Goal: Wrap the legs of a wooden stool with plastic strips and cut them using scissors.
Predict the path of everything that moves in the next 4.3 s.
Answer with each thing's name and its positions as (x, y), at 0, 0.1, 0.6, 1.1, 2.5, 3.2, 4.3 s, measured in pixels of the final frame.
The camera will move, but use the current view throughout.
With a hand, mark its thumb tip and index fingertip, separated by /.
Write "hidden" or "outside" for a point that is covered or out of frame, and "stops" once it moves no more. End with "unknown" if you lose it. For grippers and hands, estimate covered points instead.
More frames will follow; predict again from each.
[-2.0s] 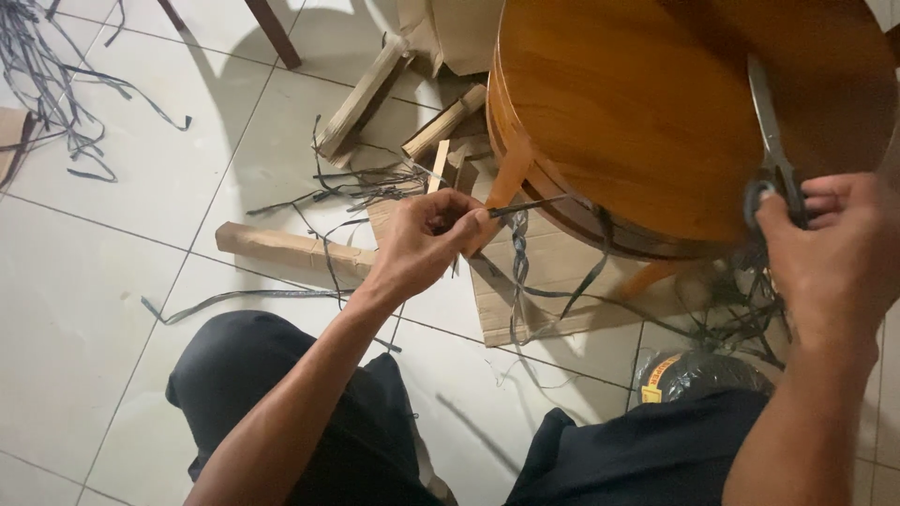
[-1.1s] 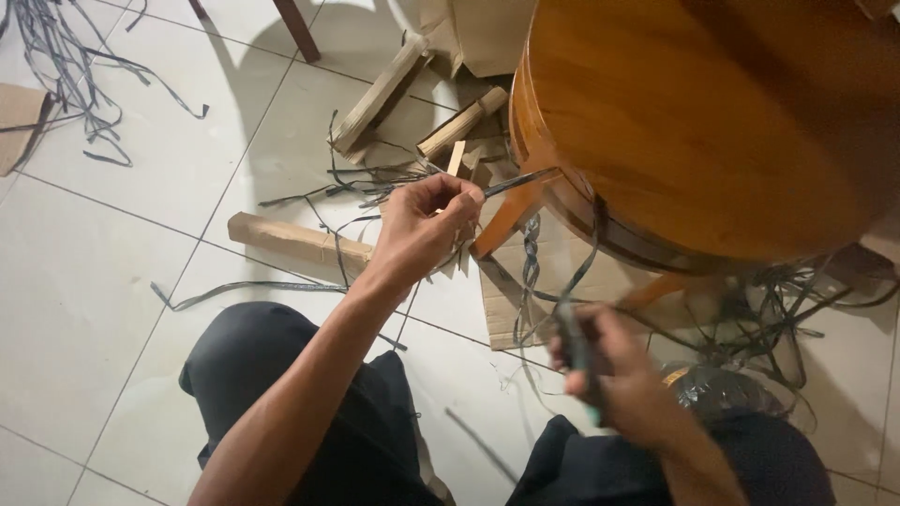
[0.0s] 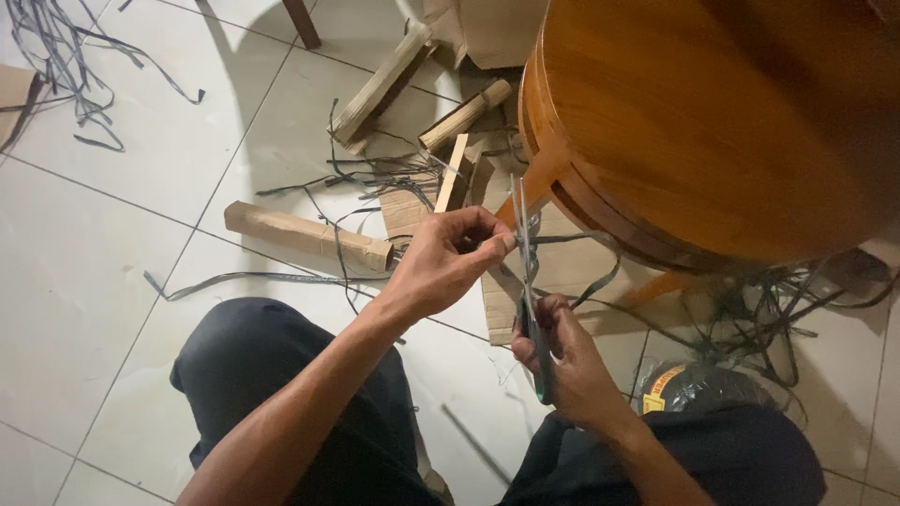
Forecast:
scissors with black and teal handles: (529, 292) (528, 292) (630, 268) (769, 126) (763, 129) (746, 128) (755, 133)
bunch of short black plastic strips: (498, 245) (499, 245) (484, 234) (446, 255) (499, 287) (503, 252) (517, 258)
long black plastic strip: (596, 284) (597, 284) (559, 292) (559, 292) (559, 292) (559, 292) hidden
left hand: (512, 246)/(508, 253) (512, 246)/(508, 253) (503, 228)/(500, 233) (454, 254)/(454, 261) (505, 268)/(505, 270) (517, 224)/(516, 220) (538, 209)/(542, 210)
right hand: (516, 339)/(519, 324) (515, 340)/(518, 323) (599, 307)/(626, 277) (759, 165)/(819, 168) (770, 177)/(808, 169) (759, 171)/(790, 165) (530, 248)/(530, 245)

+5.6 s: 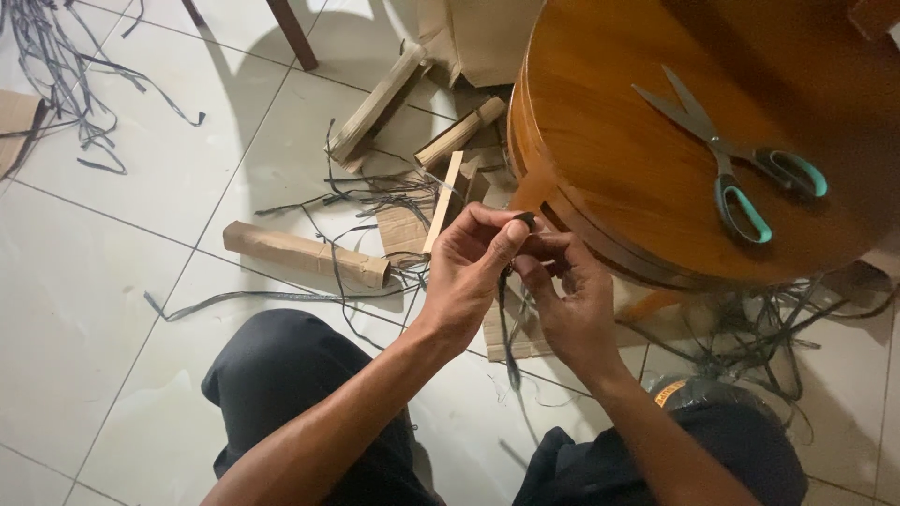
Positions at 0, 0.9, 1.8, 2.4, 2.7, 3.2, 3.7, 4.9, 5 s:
bunch of short black plastic strips: (503, 281) (509, 286) (511, 292) (514, 304) (513, 310) (510, 251) (373, 193) (490, 284) (488, 278)
long black plastic strip: (526, 302) (527, 300) (528, 296) (535, 308) (535, 313) (529, 335) (535, 255) stops
left hand: (526, 228)/(524, 222) (539, 239)/(537, 213) (538, 239)/(536, 228) (549, 262)/(546, 245) (544, 262)/(542, 250) (426, 176)/(431, 175) (220, 111)/(235, 114) (528, 294)/(525, 280) (524, 282)/(523, 272)
right hand: (516, 260)/(519, 253) (528, 252)/(520, 258) (533, 250)/(519, 259) (540, 261)/(542, 270) (543, 260)/(535, 248) (543, 260)/(532, 296) (538, 261)/(542, 302) (543, 283)/(554, 299) (554, 275)/(555, 277)

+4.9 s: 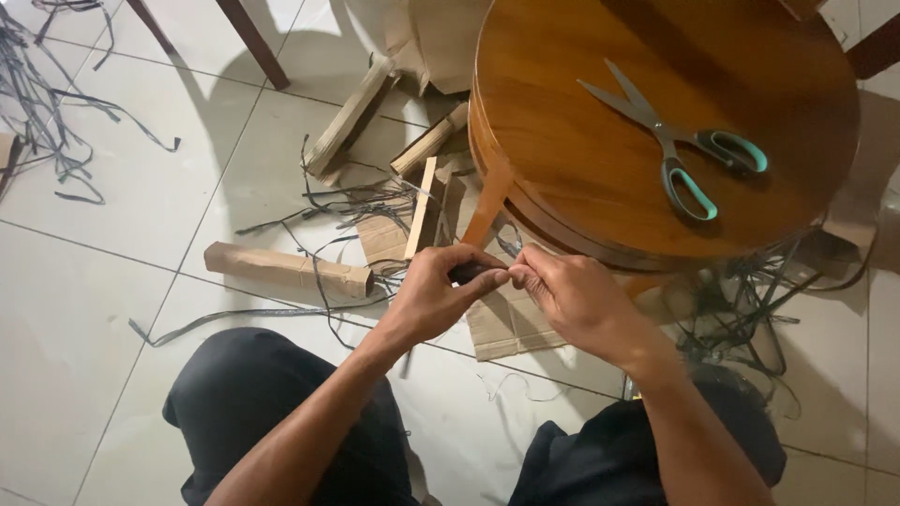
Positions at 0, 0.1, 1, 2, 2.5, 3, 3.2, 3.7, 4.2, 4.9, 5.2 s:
scissors with black and teal handles: (667, 138) (667, 138) (732, 139) (538, 203) (473, 308) (482, 287) (479, 283) (482, 280) (571, 221) (678, 122) (678, 123)
bunch of short black plastic strips: (467, 274) (464, 268) (419, 238) (396, 227) (371, 218) (395, 244) (398, 245) (402, 247) (396, 239) (429, 248) (440, 258)
long black plastic strip: (509, 242) (510, 242) (537, 267) (511, 252) (523, 255) (536, 273) (536, 273) (539, 278) (518, 304) stops
left hand: (504, 281)/(502, 269) (500, 270)/(499, 261) (459, 231)/(456, 231) (432, 213)/(435, 214) (406, 205)/(410, 201) (436, 239)/(435, 239) (439, 241)/(437, 241) (443, 242)/(442, 242) (435, 227)/(438, 227) (457, 227)/(461, 229) (465, 238)/(471, 240)
right hand: (516, 269)/(529, 284) (525, 260)/(527, 262) (746, 199)/(762, 178) (649, 286)/(557, 250) (489, 396)/(482, 309) (493, 352)/(483, 300) (487, 349)/(479, 296) (478, 346)/(480, 303) (570, 268)/(585, 217) (697, 158)/(710, 118) (695, 156)/(705, 118)

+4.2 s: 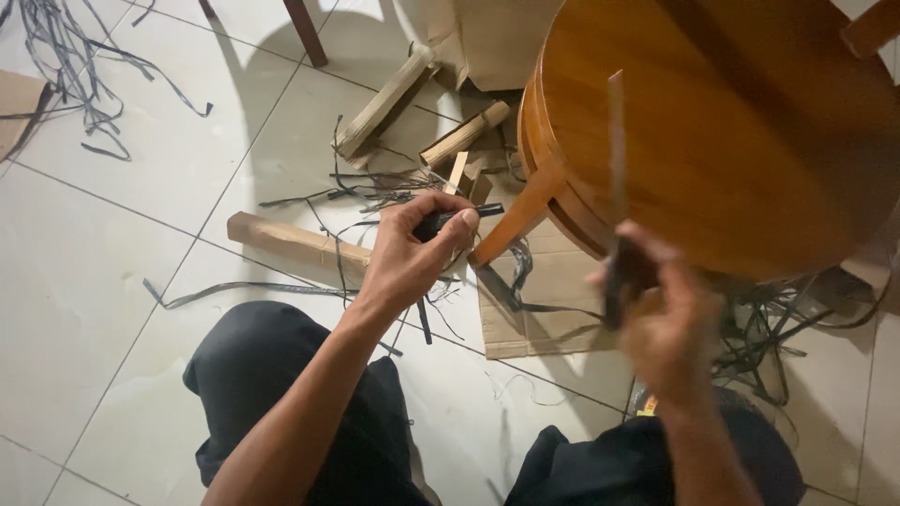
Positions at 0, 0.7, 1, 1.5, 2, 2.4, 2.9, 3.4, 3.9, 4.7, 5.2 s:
scissors with black and teal handles: (619, 225) (725, 140) (725, 141) (712, 143) (717, 153) stops
bunch of short black plastic strips: (433, 228) (459, 240) (468, 252) (470, 246) (464, 245) (464, 245) (484, 266) (490, 266) (488, 257) (535, 282) (551, 279)
long black plastic strip: (532, 305) (532, 305) (532, 305) (532, 305) (532, 305) (535, 292) (546, 269) (525, 303) (561, 278) (547, 397) (551, 401)
left hand: (475, 219)/(475, 220) (491, 222)/(492, 225) (495, 234)/(499, 238) (491, 228)/(495, 228) (475, 215)/(478, 215) (469, 211)/(472, 213) (491, 217)/(488, 235) (462, 185)/(477, 202) (480, 203)/(490, 205) (561, 251)/(561, 245) (559, 256)/(551, 232)
right hand: (603, 274)/(626, 224) (736, 178)/(754, 140) (734, 176)/(749, 139) (729, 179)/(738, 144) (557, 253)/(561, 251) (489, 308)/(506, 289) (521, 294)/(514, 295) (513, 316)/(502, 328) (537, 290)/(566, 241) (565, 252)/(539, 260) (573, 247)/(545, 287)

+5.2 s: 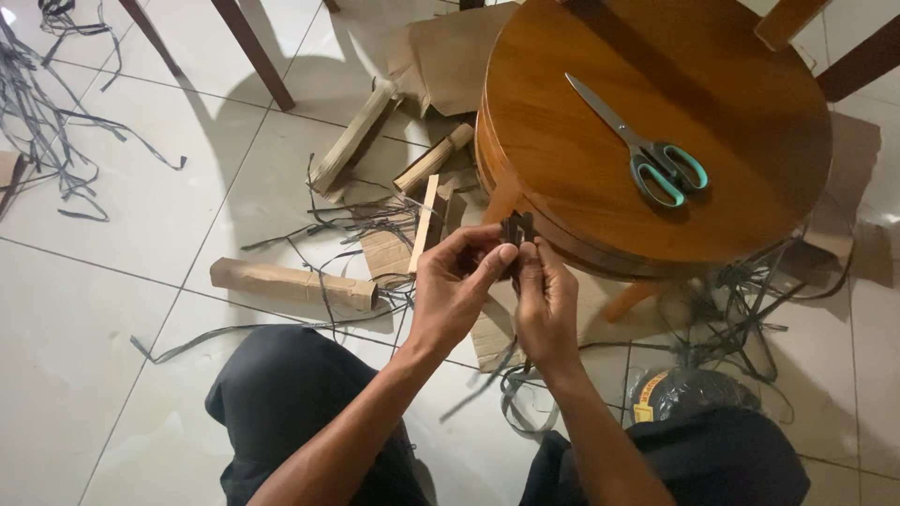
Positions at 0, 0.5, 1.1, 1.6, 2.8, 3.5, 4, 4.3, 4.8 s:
left hand: (516, 252)/(508, 232) (522, 258)/(514, 245) (503, 246)/(509, 233) (507, 246)/(511, 239) (505, 250)/(504, 238) (500, 242)/(494, 228) (498, 243)/(494, 208) (501, 242)/(494, 206) (499, 240)/(486, 205)
right hand: (527, 242)/(506, 282) (521, 249)/(512, 256) (521, 246)/(496, 258) (522, 245)/(499, 259) (517, 251)/(499, 265) (516, 246)/(501, 279) stops

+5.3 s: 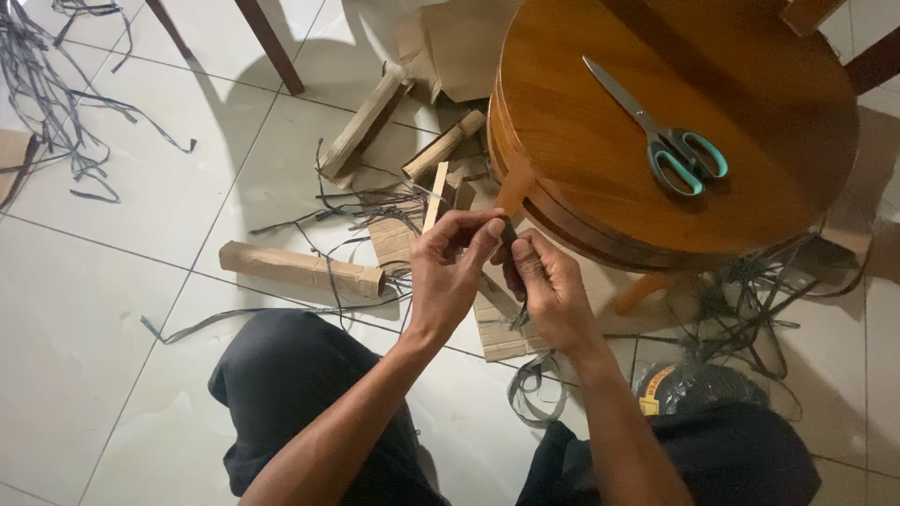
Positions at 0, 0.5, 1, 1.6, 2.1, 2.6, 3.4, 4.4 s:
scissors with black and teal handles: (655, 131) (655, 131) (655, 131) (655, 131) (655, 131) (656, 132) (499, 322) (502, 313)
bunch of short black plastic strips: (516, 277) (510, 270) (381, 209) (497, 282) (466, 277) (442, 293) (402, 333) (408, 347)
long black plastic strip: (533, 379) (534, 379) (549, 369) (565, 378) (615, 310) (621, 300) (580, 289) (598, 305)
left hand: (507, 225)/(504, 211) (485, 216)/(492, 207) (229, 146)/(239, 136) (524, 279)/(512, 283) (509, 254)/(507, 260) (497, 245)/(504, 260) (451, 235)/(464, 256) (464, 253)/(478, 274)
right hand: (519, 239)/(502, 276) (517, 238)/(498, 275) (500, 257)/(506, 294) (515, 276)/(519, 290) (710, 164)/(726, 138) (667, 163)/(696, 156) (506, 373)/(480, 367) (490, 348)/(486, 354)

